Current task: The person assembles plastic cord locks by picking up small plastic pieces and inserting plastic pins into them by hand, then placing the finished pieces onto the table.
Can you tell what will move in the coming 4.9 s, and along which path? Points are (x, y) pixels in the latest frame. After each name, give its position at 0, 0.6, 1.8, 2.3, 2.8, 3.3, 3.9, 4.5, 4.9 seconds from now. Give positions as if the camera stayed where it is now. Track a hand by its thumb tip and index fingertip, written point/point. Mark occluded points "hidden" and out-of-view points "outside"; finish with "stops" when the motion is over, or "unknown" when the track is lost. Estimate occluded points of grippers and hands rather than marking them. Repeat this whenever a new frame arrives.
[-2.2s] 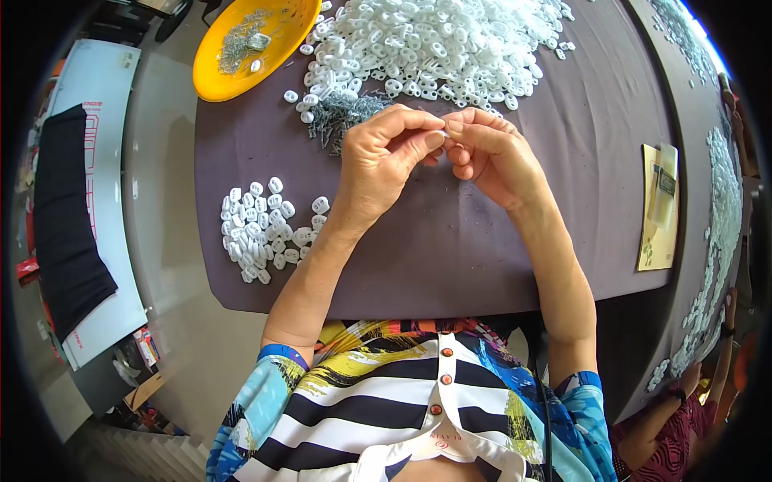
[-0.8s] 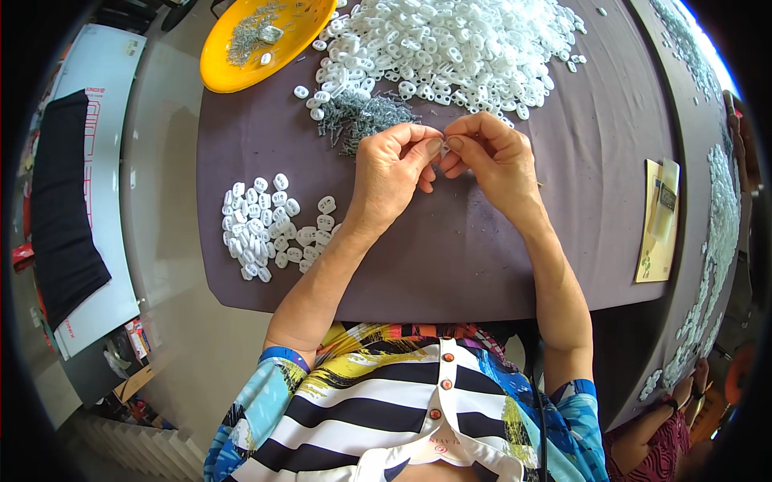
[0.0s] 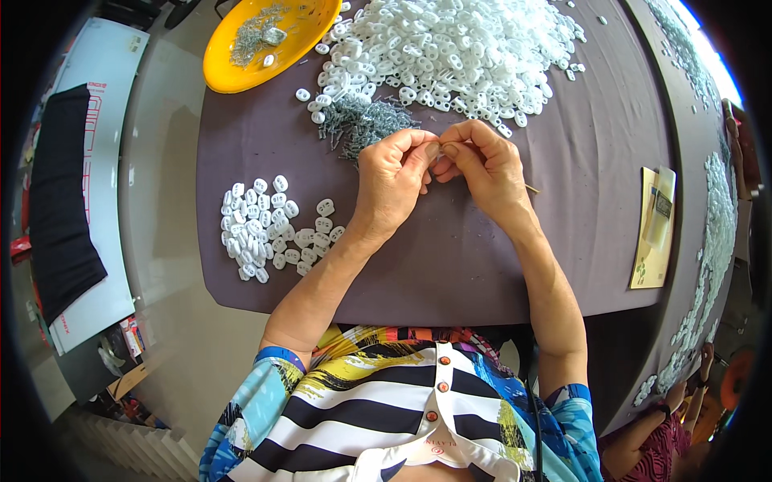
small white plastic cord lock slider: (439, 152) (439, 155) (395, 112) (434, 137) (441, 146) (439, 148) (440, 153) stops
white oval cord lock shell: hidden hidden (419, 93) (459, 122) (458, 132) (464, 132) (455, 137) (450, 141) (450, 142)
left hand: (435, 143)/(439, 147) (436, 145)/(440, 148) (386, 106)/(392, 106) (423, 126)/(430, 133) (430, 136)/(437, 138) (430, 138)/(436, 140) (436, 143)/(439, 145) (435, 145)/(441, 151) (436, 146)/(439, 152)
right hand: (453, 145)/(445, 146) (450, 147)/(446, 148) (427, 95)/(426, 86) (461, 128)/(455, 110) (469, 137)/(460, 122) (470, 130)/(457, 122) (464, 136)/(452, 123) (461, 138)/(448, 128) (460, 139)/(448, 130)

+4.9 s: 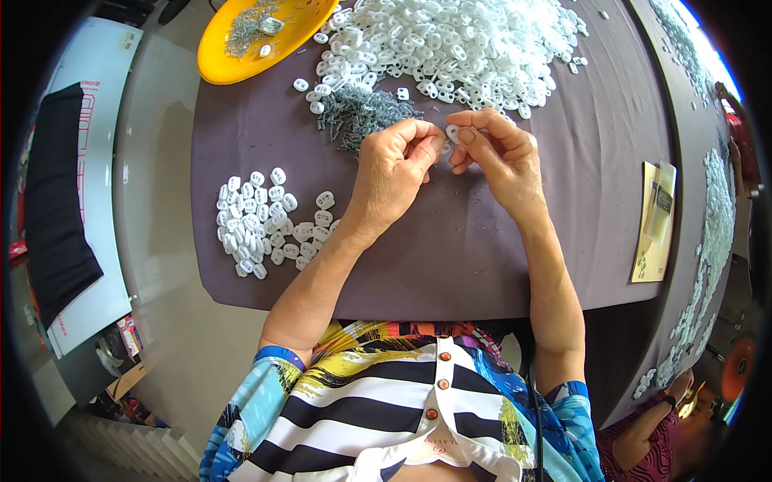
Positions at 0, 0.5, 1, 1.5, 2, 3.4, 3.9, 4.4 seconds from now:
white oval cord lock shell: (454, 134) (447, 134) (447, 133) (445, 130) stops
left hand: (439, 138)/(442, 144) (441, 134)/(444, 137) (437, 131)/(441, 133) (436, 128)/(441, 135) (434, 125)/(444, 134) (429, 124)/(434, 126) stops
right hand: (464, 131)/(451, 122) (458, 133)/(446, 122) (460, 134)/(445, 119) (452, 135)/(437, 117) (447, 139)/(440, 112) (445, 146)/(442, 108) stops

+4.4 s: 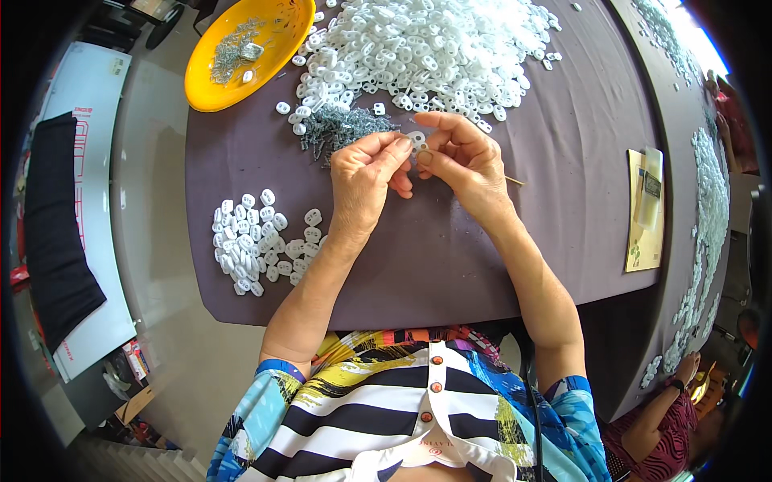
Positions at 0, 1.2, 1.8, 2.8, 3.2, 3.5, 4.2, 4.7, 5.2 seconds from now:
white oval cord lock shell: (416, 140) (416, 142) (419, 147) (420, 145) (421, 144) (424, 145) (423, 143) (358, 204) (360, 194)
left hand: (405, 139)/(411, 141) (404, 135)/(411, 147) (402, 140)/(410, 156) (402, 137)/(413, 150) (404, 138)/(415, 152) (406, 139)/(416, 150) (405, 136)/(413, 151) (345, 199)/(338, 209) (337, 198)/(337, 210)
right hand: (423, 155)/(418, 121) (415, 157)/(407, 127) (414, 162)/(402, 136) (416, 157)/(406, 136) (417, 156)/(409, 134) (417, 156)/(411, 136) (416, 155)/(408, 131) (446, 133)/(444, 126) (406, 120)/(403, 115)

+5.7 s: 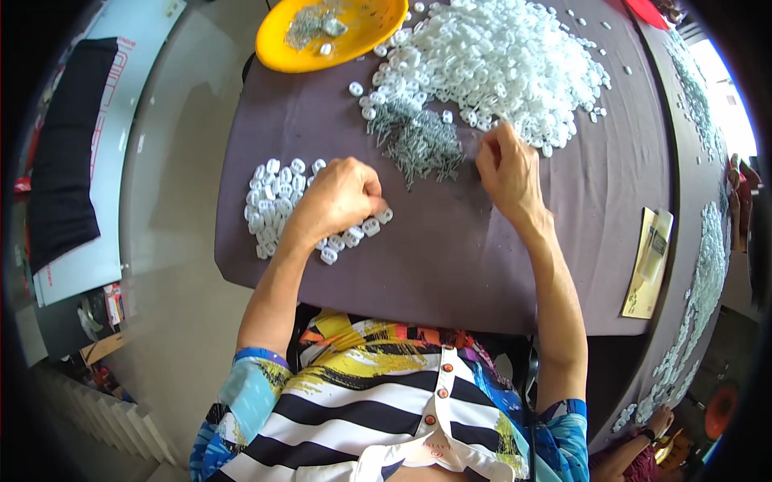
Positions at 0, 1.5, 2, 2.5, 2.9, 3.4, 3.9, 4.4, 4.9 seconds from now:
white oval cord lock shell: (384, 214) (364, 213) (364, 213) hidden hidden hidden hidden hidden hidden
small white plastic cord lock slider: hidden hidden (488, 146) (489, 150) (484, 148) (486, 151) (483, 152) (466, 129) (460, 125)
small grey pin: hidden hidden hidden hidden hidden (490, 149) (479, 136) (468, 123) (463, 120)
left hand: (381, 203)/(377, 198) (482, 125)/(482, 126) (488, 142)/(489, 139) (478, 150)/(488, 143) (483, 144)/(485, 148) (486, 148)/(488, 150) (485, 150)/(486, 151) (463, 127)/(466, 131) (457, 121)/(460, 124)
right hand: (487, 143)/(491, 140) (499, 145)/(495, 141) (498, 150)/(497, 146) (498, 151)/(496, 148) (502, 148)/(497, 141) (498, 152)/(498, 139) (492, 155)/(496, 142) (509, 144)/(510, 133) (503, 115)/(504, 105)

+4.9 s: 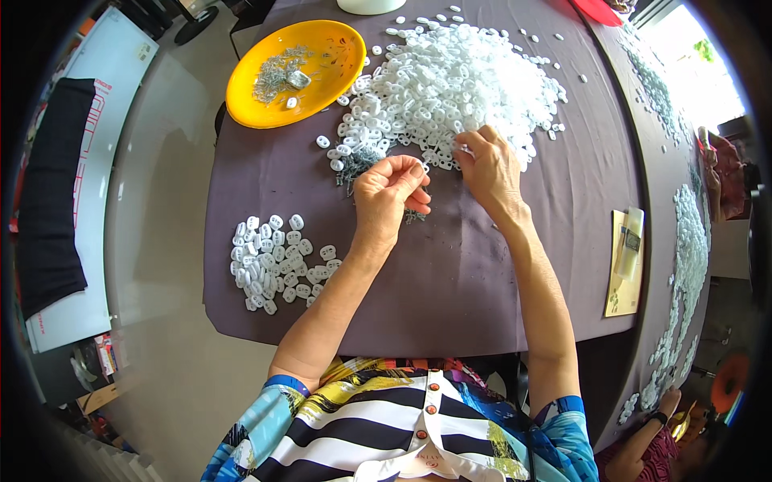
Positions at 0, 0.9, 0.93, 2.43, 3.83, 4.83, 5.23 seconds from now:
small white plastic cord lock slider: (423, 167) (439, 176) (439, 177) (439, 178) (444, 187) stops
white oval cord lock shell: (464, 148) (449, 172) (451, 173) (448, 181) stops
left hand: (420, 164)/(423, 167) (434, 173)/(436, 174) (433, 173)/(435, 174) (436, 176)/(438, 176) (442, 186)/(440, 188) (442, 184)/(441, 188) (442, 180)/(445, 183)
right hand: (464, 150)/(464, 140) (459, 175)/(454, 159) (459, 176)/(453, 160) (453, 182)/(451, 172) (460, 179)/(458, 173) (459, 182)/(455, 170) (455, 183)/(452, 170)

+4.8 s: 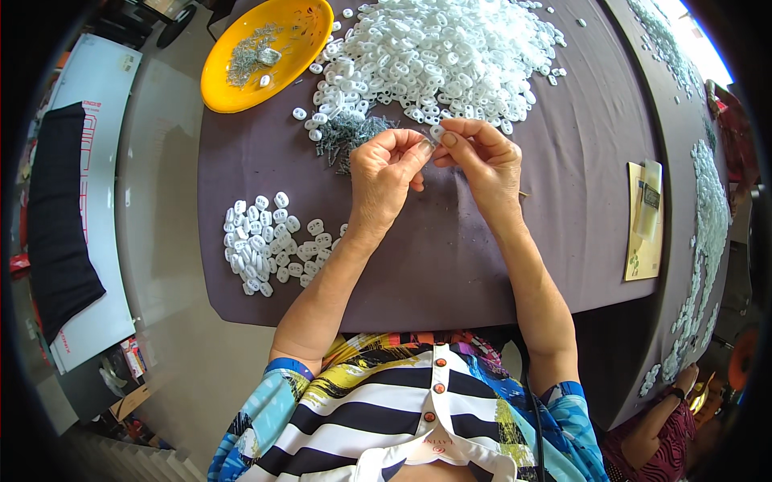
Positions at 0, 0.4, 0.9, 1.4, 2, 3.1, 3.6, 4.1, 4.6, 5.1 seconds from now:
white oval cord lock shell: (437, 134) (434, 135) (434, 134) (429, 144) (430, 144) (432, 144) (432, 146) (429, 148) (386, 157) (343, 237)
left hand: (428, 141)/(429, 145) (427, 136)/(432, 140) (422, 138)/(428, 139) (422, 135)/(428, 139) (418, 135)/(429, 144) (423, 135)/(432, 142) (423, 137)/(432, 144) (423, 142)/(432, 147) (380, 153)/(380, 165) (333, 227)/(326, 232)
right hand: (448, 137)/(443, 124) (444, 139)/(439, 124) (439, 143)/(435, 122) (435, 154)/(432, 126) (427, 160)/(423, 132) (429, 157)/(427, 133) (432, 154)/(426, 134) (435, 153)/(426, 137) (435, 148)/(433, 131) (416, 176)/(417, 170)

